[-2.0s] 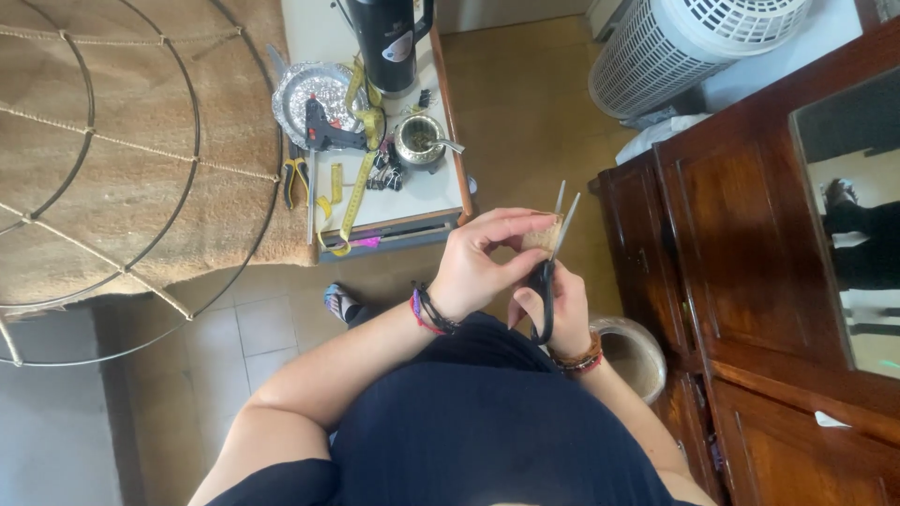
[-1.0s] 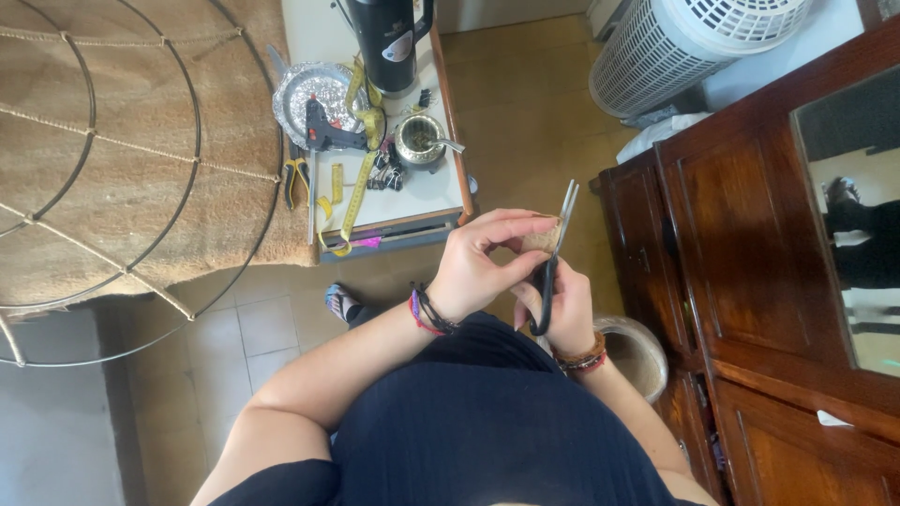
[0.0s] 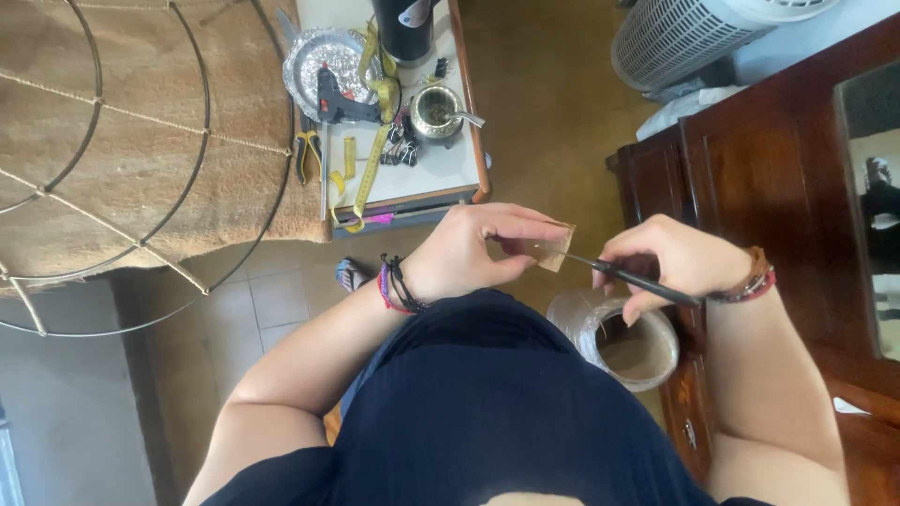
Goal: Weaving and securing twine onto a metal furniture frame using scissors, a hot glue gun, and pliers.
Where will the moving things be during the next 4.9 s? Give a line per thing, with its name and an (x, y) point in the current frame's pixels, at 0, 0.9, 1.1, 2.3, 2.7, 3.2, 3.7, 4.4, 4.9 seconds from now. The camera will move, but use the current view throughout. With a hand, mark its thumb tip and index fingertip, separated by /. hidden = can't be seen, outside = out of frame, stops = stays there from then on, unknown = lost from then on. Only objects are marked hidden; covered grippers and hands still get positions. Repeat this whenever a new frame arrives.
black-handled scissors: (607, 268) (593, 259) (590, 256) (546, 231) (537, 219) (540, 212) (554, 217) (636, 255) (633, 194)
small tan strip piece: (554, 254) (546, 258) (545, 256) hidden (447, 187) (489, 206) (504, 209) (605, 234) (584, 206)
left hand: (526, 256)/(565, 235) (516, 256)/(556, 235) (518, 256)/(555, 234) (420, 173)/(426, 160) (441, 185)/(411, 126) (472, 202)/(441, 121) (496, 208)/(468, 119) (598, 225)/(601, 135) (562, 197)/(563, 134)
right hand: (622, 324)/(600, 290) (606, 314)/(594, 278) (602, 312)/(595, 276) (537, 265)/(544, 250) (537, 264)/(538, 242) (547, 268)/(543, 235) (562, 269)/(560, 241) (627, 303)/(634, 277) (587, 218)/(603, 209)

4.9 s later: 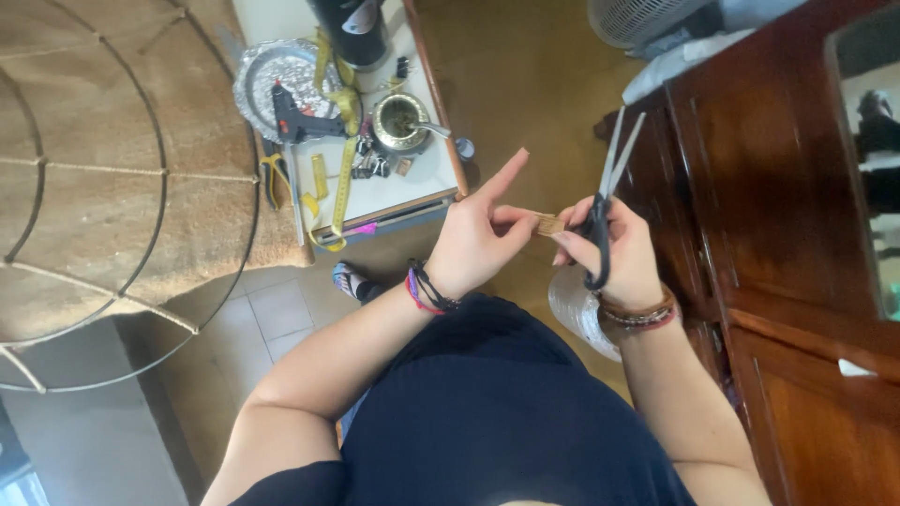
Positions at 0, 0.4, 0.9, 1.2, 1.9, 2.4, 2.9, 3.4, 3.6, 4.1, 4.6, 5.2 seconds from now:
black-handled scissors: (600, 205) (577, 186) (551, 212) (555, 257) (548, 266) (540, 255) (525, 256) (525, 226) (503, 228) (460, 188) (362, 199) (326, 178)
small tan strip piece: (550, 225) (520, 216) (506, 225) (513, 247) (513, 261) (495, 247) (498, 254) (412, 201) (394, 184) stops
left hand: (524, 222)/(518, 153) (495, 216)/(495, 164) (489, 226)/(477, 152) (494, 243)/(480, 141) (497, 257)/(494, 153) (478, 245)/(469, 158) (483, 250)/(483, 159) (402, 197)/(401, 192) (389, 185)/(387, 183) (375, 208)/(372, 198) (334, 220)/(339, 214) (312, 222)/(323, 216)
right hand: (556, 235)/(572, 223) (537, 219)/(553, 213) (533, 260)/(537, 235) (555, 322)/(549, 281) (540, 320)/(550, 294) (543, 316)/(535, 282) (515, 308)/(521, 277) (507, 265)/(508, 239) (492, 264)/(496, 241) (479, 209)/(468, 184) (376, 219)/(368, 202) (386, 232)/(401, 225)

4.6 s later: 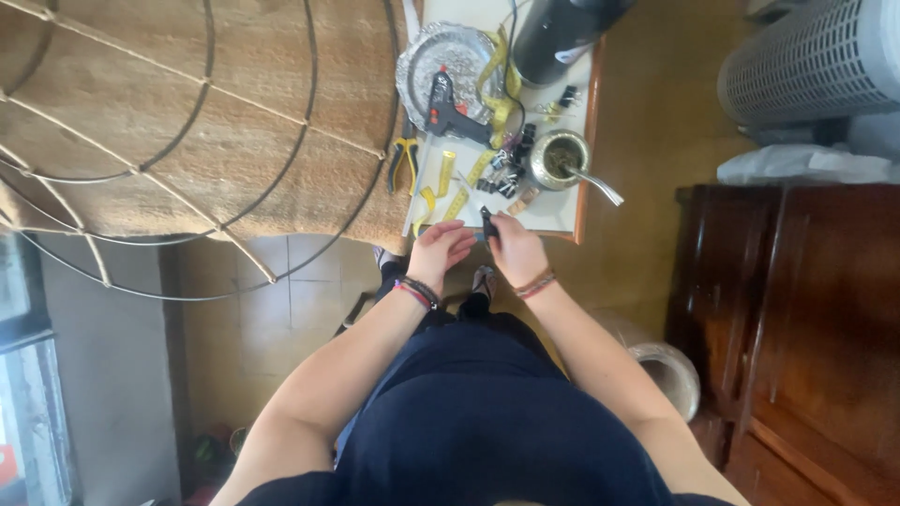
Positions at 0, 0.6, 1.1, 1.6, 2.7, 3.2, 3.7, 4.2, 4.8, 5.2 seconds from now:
black-handled scissors: (484, 212) (456, 179) stops
gray-fronted drawer: hidden hidden (479, 221) (475, 254) (463, 257) (463, 257) (463, 257) (463, 257) (482, 236) (473, 255)
dark gray plier stapler: hidden hidden hidden (471, 244) (474, 236) (459, 286) (367, 245) (282, 162) (295, 164) (295, 164)
left hand: (458, 230)/(462, 222) (439, 225)/(449, 222) (444, 275)/(454, 274) (449, 295)/(456, 290) (456, 267)/(450, 241) (448, 248)/(453, 234) (402, 272)/(396, 271) (281, 262)/(286, 253) (363, 275)/(375, 288) (411, 287)/(417, 297)
right hand: (491, 237)/(490, 219) (488, 247)/(504, 246) (491, 209)/(499, 222) (491, 247)/(529, 260) (477, 247)/(489, 227) (462, 306)/(474, 278) (366, 268)/(386, 240) (278, 188)/(296, 160) (442, 257)/(463, 231) (455, 274)/(466, 246)

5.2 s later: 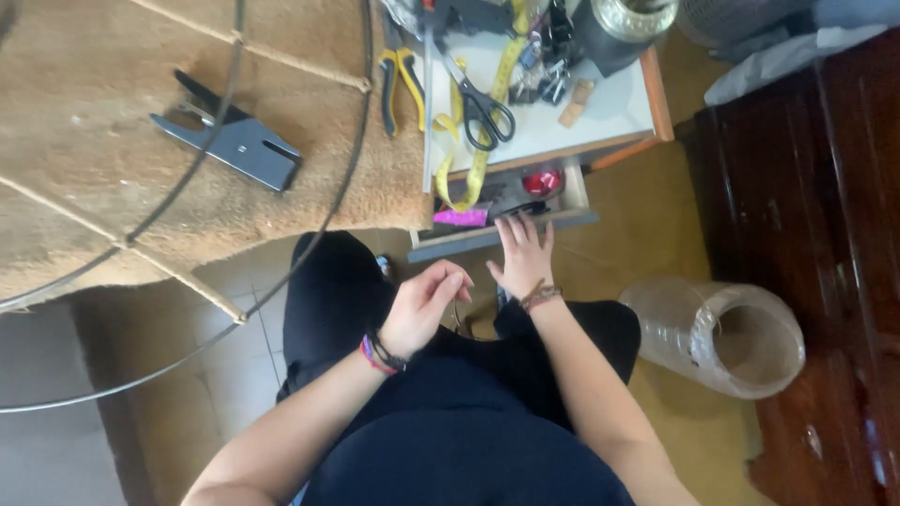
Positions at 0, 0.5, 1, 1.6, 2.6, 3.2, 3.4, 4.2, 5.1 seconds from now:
gray-fronted drawer: (503, 236) (517, 261) (517, 261) (519, 262) (524, 181) stops
thin black pen-like tool: hidden hidden (551, 235) (542, 214) (280, 85) stops
long tan twine strand: hidden hidden hidden hidden hidden (726, 272) (726, 272) outside outside
left hand: (458, 273)/(469, 286) (532, 228)/(530, 232) (505, 229)/(500, 231) (545, 228)/(540, 223) (347, 196)/(322, 168) (659, 303)/(664, 281) (684, 280)/(686, 268) outside outside
right hand: (490, 263)/(497, 219) (610, 280)/(614, 263) (578, 275)/(577, 263) (547, 270)/(538, 266) (519, 218)/(507, 207) (688, 349)/(697, 341) (692, 330)/(719, 323) outside outside

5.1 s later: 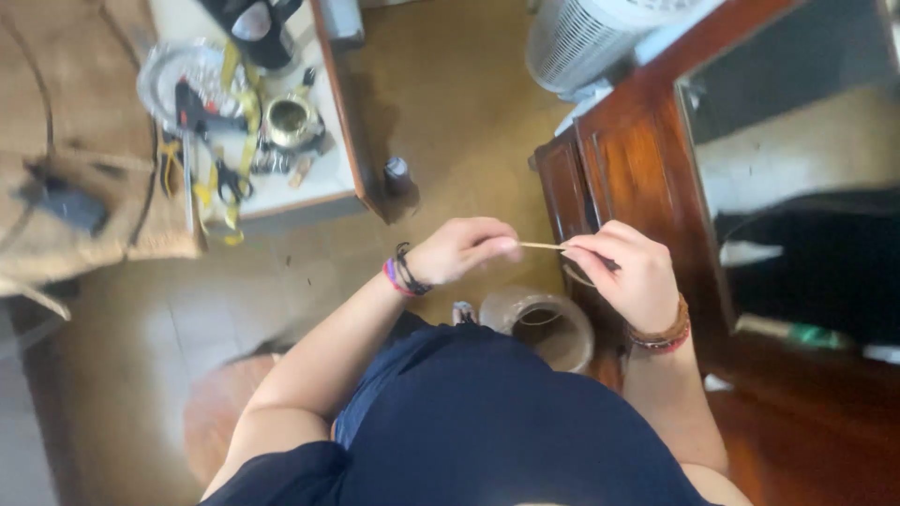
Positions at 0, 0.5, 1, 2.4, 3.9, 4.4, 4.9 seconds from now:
long tan twine strand: (541, 246) (468, 323) (396, 305) (388, 344) (391, 310) (373, 312) (375, 312)
left hand: (514, 238)/(522, 245) (411, 275)/(408, 256) (302, 306)/(285, 288) (277, 314)/(266, 317) (262, 315)/(273, 315) (261, 298)/(250, 304) (251, 297)/(247, 305)
right hand: (571, 246)/(569, 246) (534, 295)/(535, 296) (474, 352)/(479, 349) (476, 381)/(487, 380) (472, 375)/(481, 370) (456, 372)/(466, 372) (469, 373)/(474, 372)

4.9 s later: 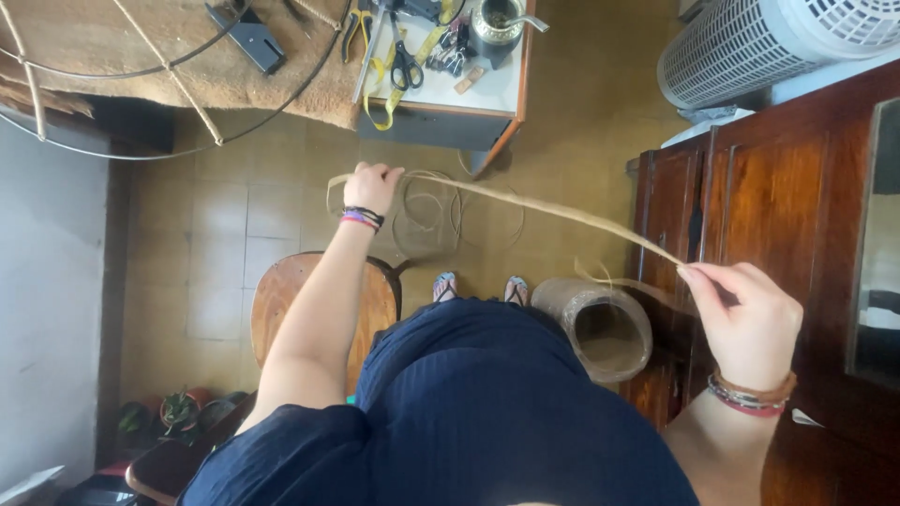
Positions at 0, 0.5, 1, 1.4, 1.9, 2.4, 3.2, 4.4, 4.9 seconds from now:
black-handled scissors: (404, 62) (404, 62) (404, 62) (404, 62) (399, 55) (397, 42) (530, 201) (613, 243) (593, 234)
long tan twine strand: (548, 207) (535, 214) (506, 192) (472, 176) (374, 102) (367, 67) (469, 152) (596, 215) (570, 189)
left hand: (402, 168)/(390, 177) (429, 181)/(424, 187) (419, 175)/(417, 175) (466, 176)/(476, 161) (352, 104)/(360, 114) (346, 70)/(355, 77) (419, 149)/(428, 161) (581, 212)/(581, 221) (553, 195)/(552, 204)
right hand: (684, 269)/(689, 270) (648, 264)/(653, 259) (592, 224)/(595, 225) (479, 175)/(481, 180) (400, 71)/(408, 51) (396, 60)/(412, 53) (530, 228)/(512, 213) (574, 263)/(590, 238) (560, 252)/(565, 243)

